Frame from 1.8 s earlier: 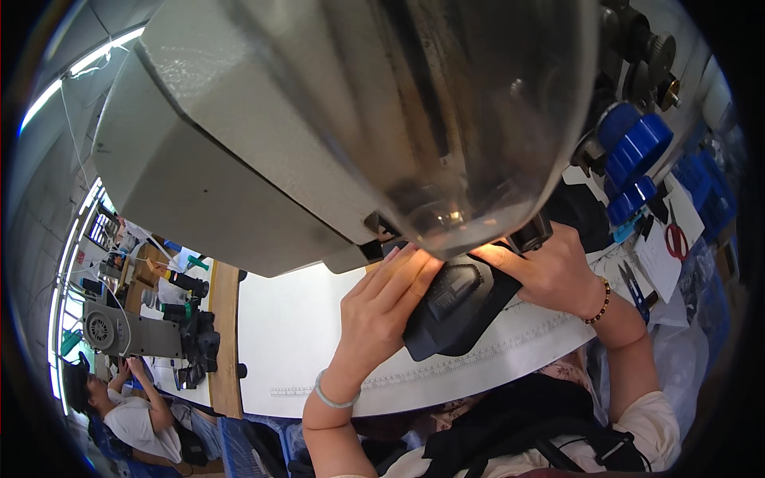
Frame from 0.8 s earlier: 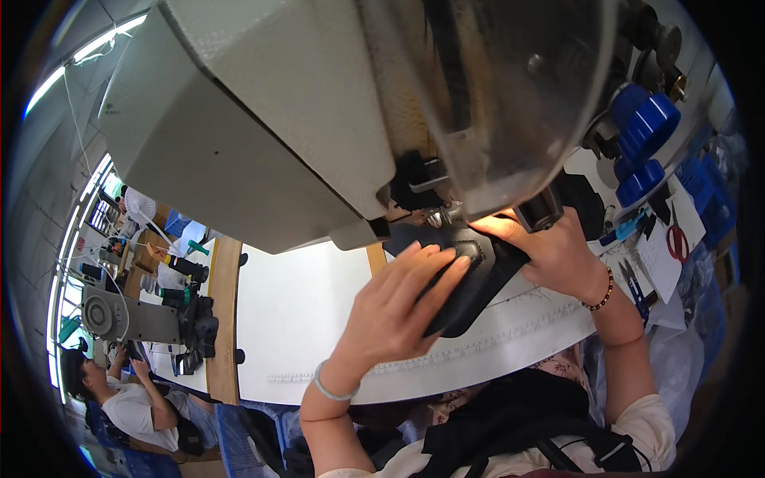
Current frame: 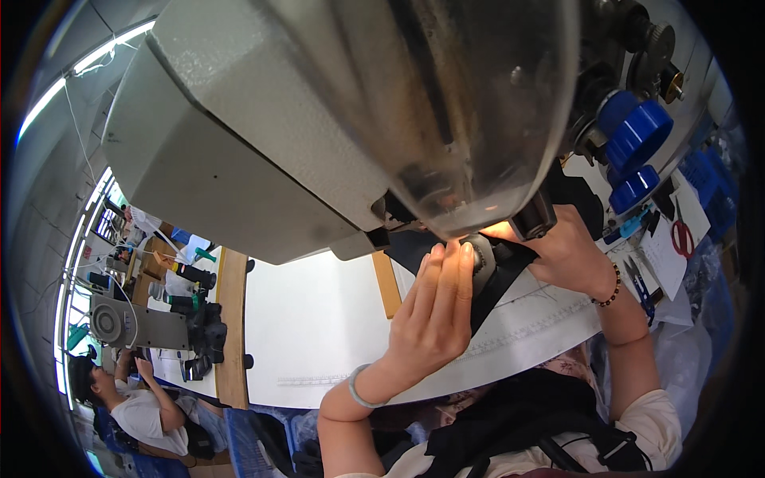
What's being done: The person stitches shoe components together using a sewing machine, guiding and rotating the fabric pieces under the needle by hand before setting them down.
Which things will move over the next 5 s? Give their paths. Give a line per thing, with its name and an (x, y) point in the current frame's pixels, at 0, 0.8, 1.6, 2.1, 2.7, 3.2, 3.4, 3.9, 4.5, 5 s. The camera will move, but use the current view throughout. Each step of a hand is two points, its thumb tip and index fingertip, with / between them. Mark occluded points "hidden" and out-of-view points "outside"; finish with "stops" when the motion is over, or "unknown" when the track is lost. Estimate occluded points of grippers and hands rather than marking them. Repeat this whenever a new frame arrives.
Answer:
black shoe upper: (496, 253) (492, 266) (482, 275) (474, 267) (472, 263) (473, 275) (472, 274) (467, 272) (473, 247) (476, 248)
left hand: (447, 284)/(460, 249) (467, 291)/(465, 246) (427, 276)/(454, 240) (427, 289)/(437, 245) (429, 285)/(444, 254) (429, 280)/(444, 256) (427, 274)/(441, 252) (418, 269)/(438, 248) (413, 270)/(429, 243) (414, 266)/(426, 242)
right hand: (523, 243)/(488, 229) (504, 257)/(485, 233) (493, 250)/(492, 213) (474, 293)/(491, 284) (493, 275)/(499, 257) (486, 249)/(487, 220) (484, 245)/(484, 220) (482, 242)/(487, 221) (468, 317)/(462, 276) (472, 309)/(461, 271)

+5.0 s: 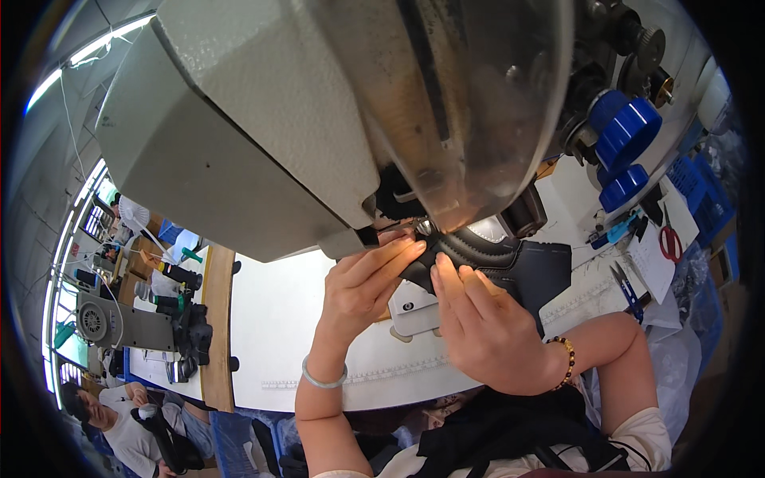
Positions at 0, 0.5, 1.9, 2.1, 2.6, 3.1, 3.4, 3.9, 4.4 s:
black shoe upper: (464, 251) (459, 247) (465, 240) (458, 236) (440, 248) (434, 251) (436, 252) (433, 247) (420, 247)
left hand: (401, 269)/(414, 245) (397, 270)/(411, 241) (401, 270)/(416, 241) (403, 268)/(419, 238) (412, 297)/(417, 253) (412, 293)/(422, 250) (411, 297)/(421, 255) (409, 280)/(425, 253) (412, 280)/(437, 248)
right hand: (460, 312)/(449, 275) (452, 307)/(445, 269) (467, 291)/(452, 257) (471, 286)/(454, 255) (479, 259)/(459, 238) (481, 251)/(457, 242) (481, 249)/(458, 239) (476, 244)/(457, 239) (478, 244)/(465, 239)

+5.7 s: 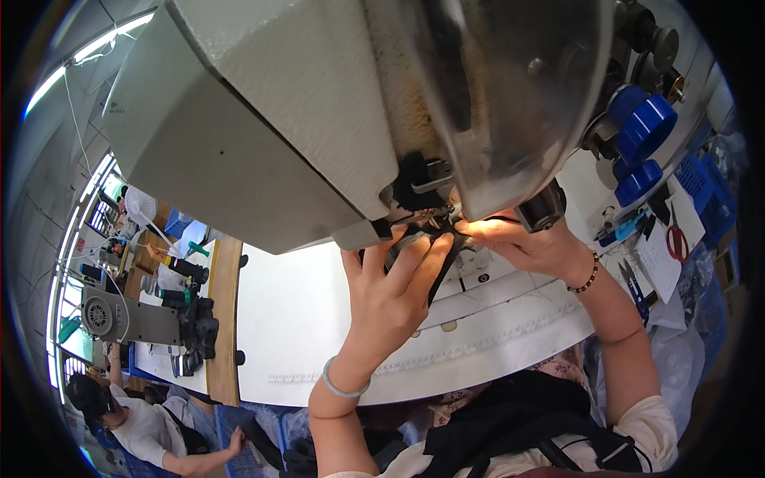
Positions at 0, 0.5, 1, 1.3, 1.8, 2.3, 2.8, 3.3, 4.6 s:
black shoe upper: (428, 234) (430, 234) (433, 249) (434, 250) (412, 242) (430, 264) (440, 272) stops
left hand: (428, 267)/(444, 239) (428, 264)/(441, 235) (426, 263)/(435, 234) (426, 262)/(433, 234) (429, 264)/(436, 233) (401, 288)/(427, 242) (412, 299)/(446, 248) (411, 297)/(445, 248) (424, 294)/(446, 266)
right hand: (473, 246)/(471, 238) (470, 239)/(472, 228) (472, 233)/(466, 220) (476, 227)/(466, 215) (483, 230)/(471, 218) (494, 223)/(476, 212) (472, 256)/(463, 246) (472, 257)/(464, 248) (475, 271)/(467, 263)

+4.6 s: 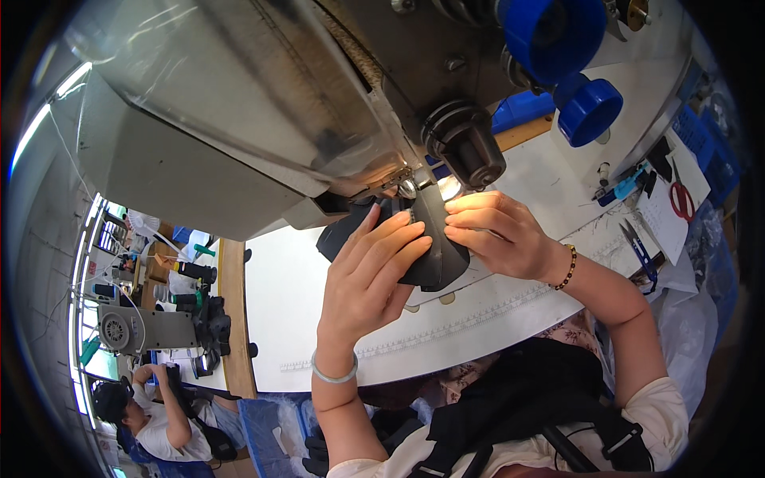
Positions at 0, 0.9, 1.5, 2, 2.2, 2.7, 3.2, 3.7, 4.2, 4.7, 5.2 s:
black shoe upper: (424, 249) (413, 240) (420, 236) (408, 223) (407, 223) (421, 236) (419, 233) (398, 216) (384, 222) stops
left hand: (408, 269)/(425, 239) (421, 253)/(428, 234) (404, 241)/(422, 215) (410, 242)/(421, 223) (410, 241)/(422, 228) (405, 242)/(416, 217) (410, 240)/(415, 220) (416, 231)/(418, 213) (414, 232)/(420, 213) (412, 233)/(417, 214) (409, 231)/(417, 219)
right hand: (460, 242)/(448, 234) (462, 242)/(453, 234) (458, 243)/(448, 233) (455, 242)/(445, 235) (456, 246)/(447, 240) (453, 241)/(440, 228) (457, 236)/(439, 224) (455, 230)/(443, 221) (456, 226)/(447, 218) (450, 224)/(443, 215) (457, 228)/(444, 221)

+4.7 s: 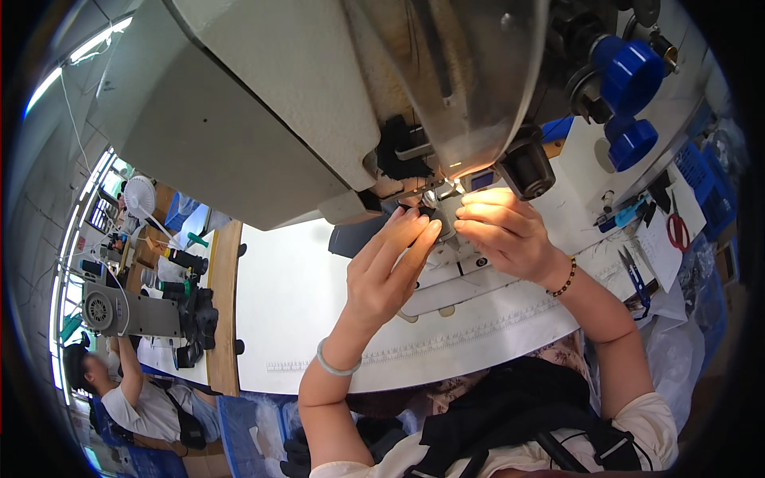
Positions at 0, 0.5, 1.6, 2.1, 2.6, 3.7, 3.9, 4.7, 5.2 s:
black shoe upper: (397, 225) (402, 224) (392, 218) (380, 228) (387, 229) (378, 243) (375, 245) (391, 245) (393, 248)
left hand: (425, 242)/(434, 222) (422, 239)/(433, 228) (426, 233)/(421, 219) (439, 239)/(423, 215) (444, 240)/(429, 218) (438, 242)/(432, 226) (438, 244)/(435, 224) (430, 232)/(404, 207) (430, 238)/(401, 206)
right hand: (463, 236)/(459, 227) (468, 240)/(459, 232) (477, 204)/(476, 195) (441, 180)/(448, 163) (442, 182)/(446, 166) (457, 173)/(459, 154) (455, 179)/(457, 159) (468, 175)/(461, 163) (477, 170)/(460, 152)

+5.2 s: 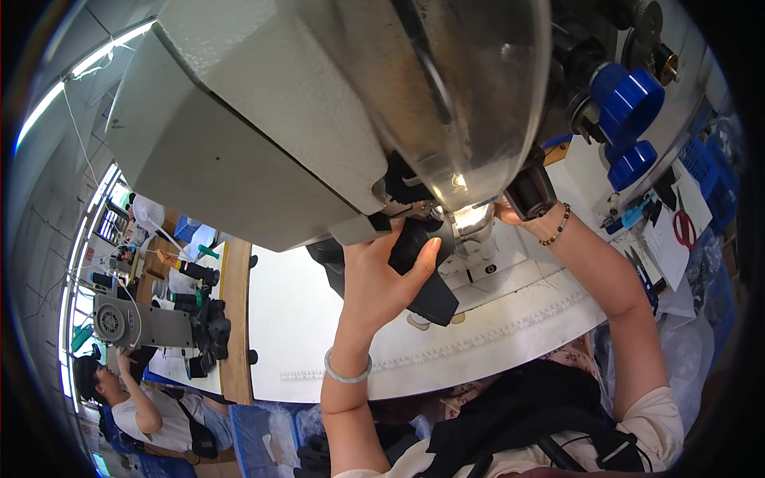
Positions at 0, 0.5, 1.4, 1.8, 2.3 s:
black shoe upper: (400, 261) (403, 259) (391, 308) hidden hidden
left hand: (436, 249)/(407, 219) (435, 242)/(410, 219) (391, 265)/(369, 261) (279, 452)/(266, 445) unknown
right hand: (481, 180)/(464, 163) (463, 193)/(446, 160) (506, 179)/(497, 172) (482, 185)/(479, 175) (476, 199)/(479, 190)

